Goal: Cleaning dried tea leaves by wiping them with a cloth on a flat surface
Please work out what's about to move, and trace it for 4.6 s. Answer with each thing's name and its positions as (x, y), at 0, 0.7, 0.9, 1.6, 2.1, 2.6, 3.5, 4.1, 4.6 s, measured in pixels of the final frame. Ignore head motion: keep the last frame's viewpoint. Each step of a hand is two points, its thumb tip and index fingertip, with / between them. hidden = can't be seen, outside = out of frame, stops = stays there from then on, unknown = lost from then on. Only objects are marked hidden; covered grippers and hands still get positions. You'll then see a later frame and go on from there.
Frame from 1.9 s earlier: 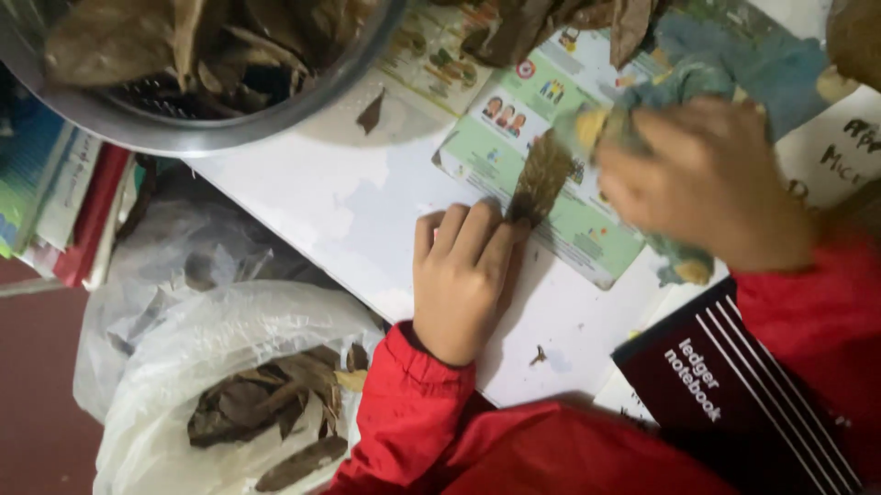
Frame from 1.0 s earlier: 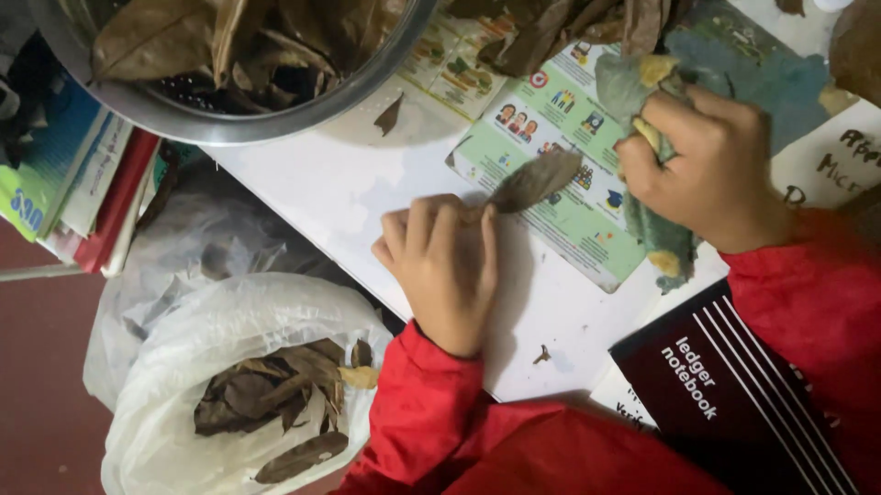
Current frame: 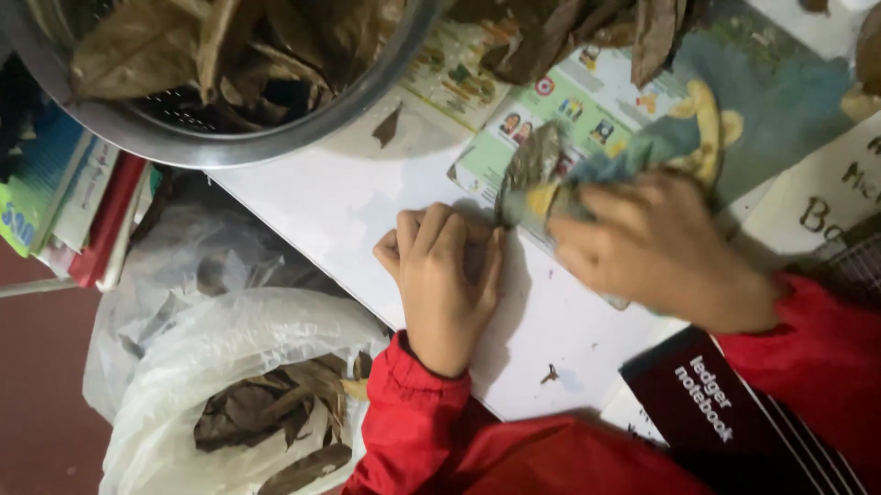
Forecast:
blue-green and yellow cloth: (668, 144) (683, 129) (673, 139) (691, 122) (712, 121) (737, 114) (733, 133) (730, 119) (724, 124)
narrow brown leaf: (530, 165) (532, 186) (545, 179) (531, 192) outside hidden hidden hidden hidden
left hand: (500, 234)/(482, 253) (479, 229)/(478, 234) (495, 228)/(484, 233) (502, 228)/(491, 233) (185, 2)/(161, 47) outside (372, 20)/outside outside outside
right hand: (577, 214)/(576, 226) (597, 170)/(579, 165) (565, 197)/(584, 212) (579, 175)/(579, 189) (604, 171)/(598, 189) (611, 181)/(611, 194) (605, 186)/(600, 191) (597, 192)/(609, 196) (605, 188)/(610, 200)

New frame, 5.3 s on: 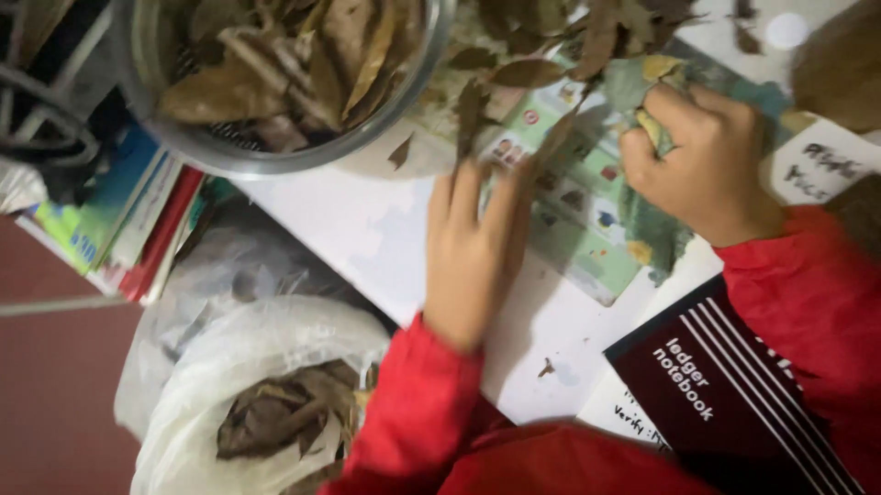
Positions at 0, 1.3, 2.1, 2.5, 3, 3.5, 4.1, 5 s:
blue-green and yellow cloth: (661, 144) (665, 107) (659, 132) (642, 155) (646, 140) (666, 131) (676, 110) (664, 131)
large broad brown leaf: (548, 148) (542, 167) (555, 153) (559, 161) (560, 157) (561, 162) (554, 170) (527, 189)
left hand: (518, 192)/(523, 159) (534, 276)/(525, 231) (531, 268)/(523, 228) (531, 271)/(523, 246) (531, 276)/(522, 240) (531, 277)/(524, 232) (512, 240)/(517, 201) (538, 281)/(532, 248)
right hand: (662, 125)/(674, 146) (593, 145)/(601, 143) (580, 203)/(595, 207) (560, 251)/(559, 263) (570, 237)/(563, 246) (586, 205)/(577, 195) (639, 154)/(659, 198) (595, 179)/(594, 170)

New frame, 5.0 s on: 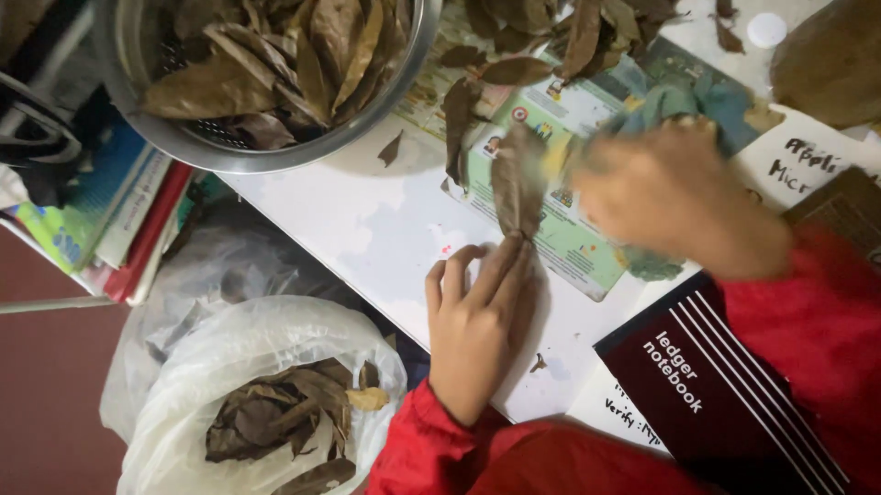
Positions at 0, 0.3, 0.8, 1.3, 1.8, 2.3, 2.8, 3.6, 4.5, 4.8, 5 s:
blue-green and yellow cloth: (654, 124) (630, 120) (643, 113) (633, 133) (634, 138) (622, 154) (630, 160) (628, 153) (628, 152) (642, 136) (637, 141)
large broad brown leaf: (518, 182) (522, 186) (526, 182) (531, 173) (537, 165) (543, 167) (548, 178) (507, 154) (537, 158) (536, 173) (536, 168)
left hand: (529, 274)/(523, 241) (513, 269)/(518, 243) (517, 269)/(516, 236) (518, 268)/(518, 235) (515, 269)/(514, 236) (509, 261)/(501, 244) (509, 257)/(503, 236) (506, 232)/(504, 230) (507, 235)/(509, 234) stops
right hand: (585, 172)/(585, 163) (586, 166)/(597, 200) (575, 170)/(576, 170) (561, 228)/(552, 215) (584, 218)/(597, 251) (556, 256)/(562, 255) (582, 230)/(586, 237) (579, 251)/(580, 261) (565, 248)/(557, 250) (595, 212)/(625, 209) (594, 216)/(585, 207)

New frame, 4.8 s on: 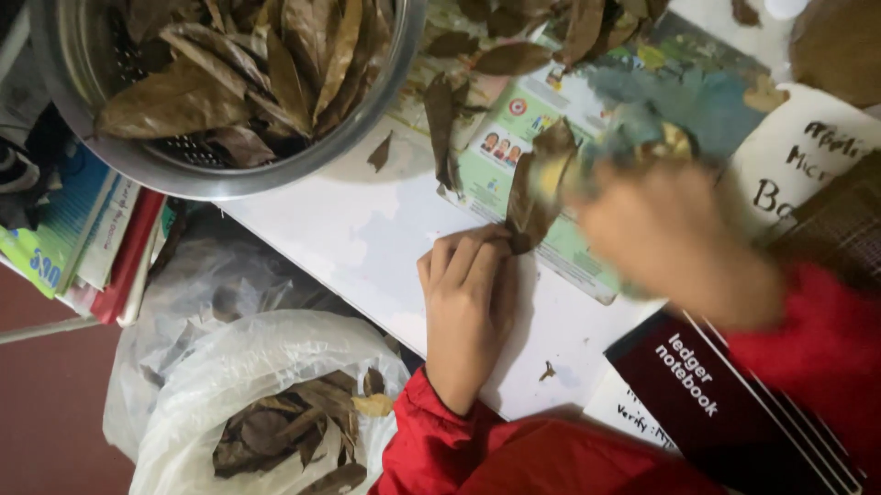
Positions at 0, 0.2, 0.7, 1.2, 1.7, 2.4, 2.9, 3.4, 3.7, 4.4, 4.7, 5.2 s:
blue-green and yellow cloth: (647, 138) (642, 144) (657, 120) (652, 121) (650, 140) (664, 115) (656, 116) (665, 117) (663, 121) (676, 117) stops
large broad brown leaf: (537, 188) (536, 183) (541, 199) (540, 200) (546, 183) (542, 203) (538, 206) (542, 199) (543, 197) (392, 201) (217, 47) (294, 56)
left hand: (509, 259)/(512, 257) (509, 258)/(512, 258) (509, 264)/(509, 261) (511, 262)/(512, 258) (510, 262)/(513, 260) (513, 263)/(513, 260) (511, 264)/(512, 259) (513, 263)/(514, 260) (515, 265)/(513, 263) (394, 332)/(397, 340) (271, 155)/(252, 168) (545, 38)/outside
right hand: (600, 219)/(631, 215) (599, 224)/(589, 214) (623, 152)/(634, 193) (586, 190)/(589, 175) (586, 228)/(573, 208) (612, 173)/(613, 190) (601, 179)/(604, 197) (580, 186)/(583, 186) (582, 195)/(573, 202) (607, 168)/(584, 164) (608, 161)/(605, 178) (608, 163)/(603, 175)

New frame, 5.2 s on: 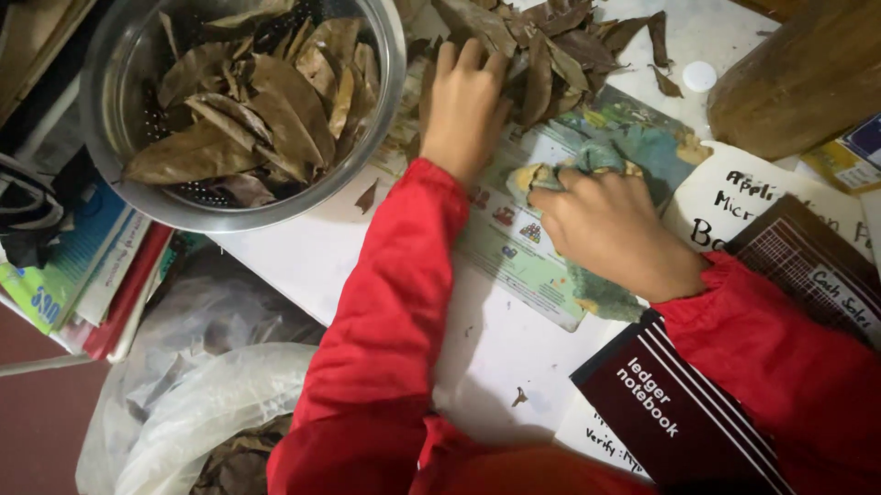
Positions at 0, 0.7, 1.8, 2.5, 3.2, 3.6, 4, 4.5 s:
blue-green and yellow cloth: (613, 162) (610, 148) (599, 185) (600, 169) (594, 189) (583, 195) (595, 182) (584, 176)
small oval brown leaf: hidden (506, 223) (506, 205) (492, 222) (503, 213) (497, 209) (478, 234) (505, 204)
left hand: (504, 103)/(499, 70) (490, 270)/(501, 262) (491, 290)/(487, 267) (482, 288)/(480, 271) (485, 289)/(479, 277) (484, 281)/(477, 282) (490, 280)/(479, 288) (491, 270)/(484, 277)
right hand: (560, 203)/(557, 213) (578, 195)/(568, 184) (544, 260)/(533, 256) (561, 216)/(546, 229) (561, 274)/(559, 278) (547, 283)/(545, 287) (540, 241)/(535, 240) (529, 236)/(519, 237)

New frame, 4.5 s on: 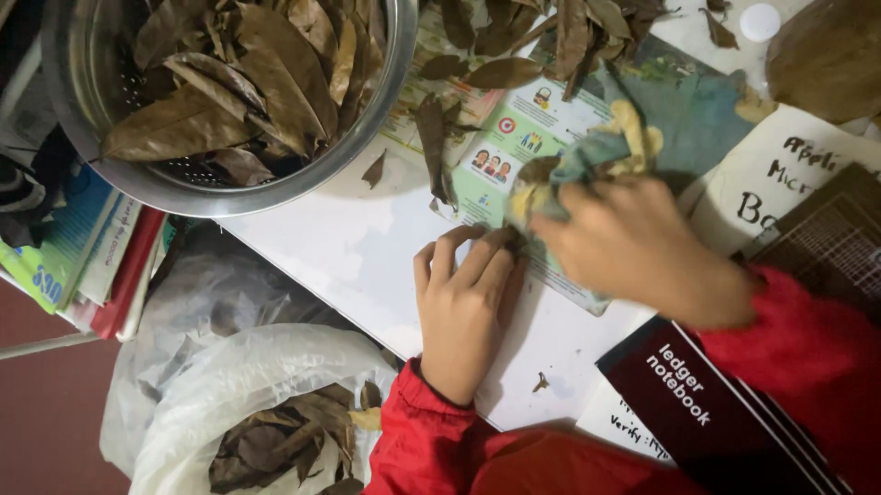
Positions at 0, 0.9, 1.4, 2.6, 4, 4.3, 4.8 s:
blue-green and yellow cloth: (626, 144) (646, 149) (634, 143) (622, 161) (630, 157) (630, 132) (645, 124)
small oval brown leaf: (534, 179) (540, 206) (517, 210) (523, 215) (519, 197) (517, 205) (544, 225)
left hand: (517, 253)/(508, 260) (514, 268)/(518, 251) (529, 296)/(517, 265) (526, 303)/(511, 266) (524, 301)/(502, 274) (527, 298)/(506, 263) (516, 277)/(499, 281)
right hand: (560, 214)/(546, 214) (622, 150)/(632, 182) (622, 198)/(633, 233) (581, 227)/(581, 233) (556, 253)/(548, 266) (583, 150)/(574, 161) (577, 170)/(591, 189)

